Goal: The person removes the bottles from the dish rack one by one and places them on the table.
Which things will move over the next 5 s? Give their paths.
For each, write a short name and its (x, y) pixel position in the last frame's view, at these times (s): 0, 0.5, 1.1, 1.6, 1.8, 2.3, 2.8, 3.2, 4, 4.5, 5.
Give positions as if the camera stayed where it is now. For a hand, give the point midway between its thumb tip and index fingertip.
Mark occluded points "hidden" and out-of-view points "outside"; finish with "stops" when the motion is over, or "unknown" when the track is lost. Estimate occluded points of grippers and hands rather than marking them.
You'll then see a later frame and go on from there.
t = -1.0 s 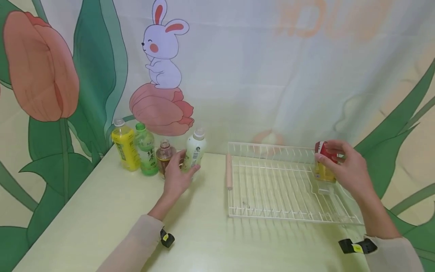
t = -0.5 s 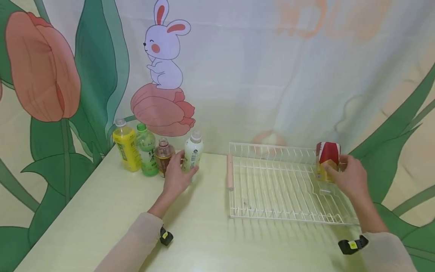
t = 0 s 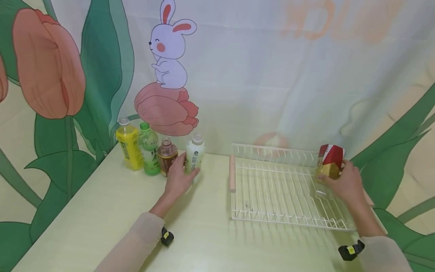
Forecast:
bottle with red and gold label: (329, 166) (325, 166) (325, 166) (324, 166) (325, 165) (327, 161) (322, 150) (301, 142) (252, 176) (245, 178) (241, 178)
left hand: (195, 159) (195, 160) (194, 162) (193, 163) (194, 163) (192, 165) (189, 162) (204, 149) (244, 170) (238, 175) (235, 175)
right hand: (322, 165) (317, 168) (317, 169) (316, 170) (316, 171) (319, 166) (317, 156) (300, 152) (257, 175) (249, 177) (249, 174)

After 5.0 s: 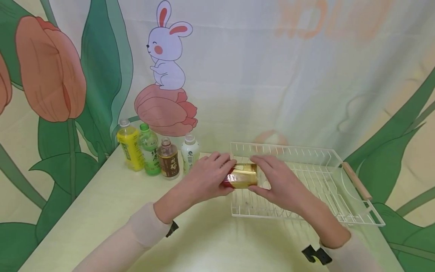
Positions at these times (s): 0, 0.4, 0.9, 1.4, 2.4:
bottle with red and gold label: (239, 175) (228, 164) (220, 162) (216, 167) (217, 167)
left hand: (233, 173) (222, 166) (219, 166) (215, 168) (215, 168)
right hand: (247, 171) (264, 165) (269, 189) (271, 204) (273, 210)

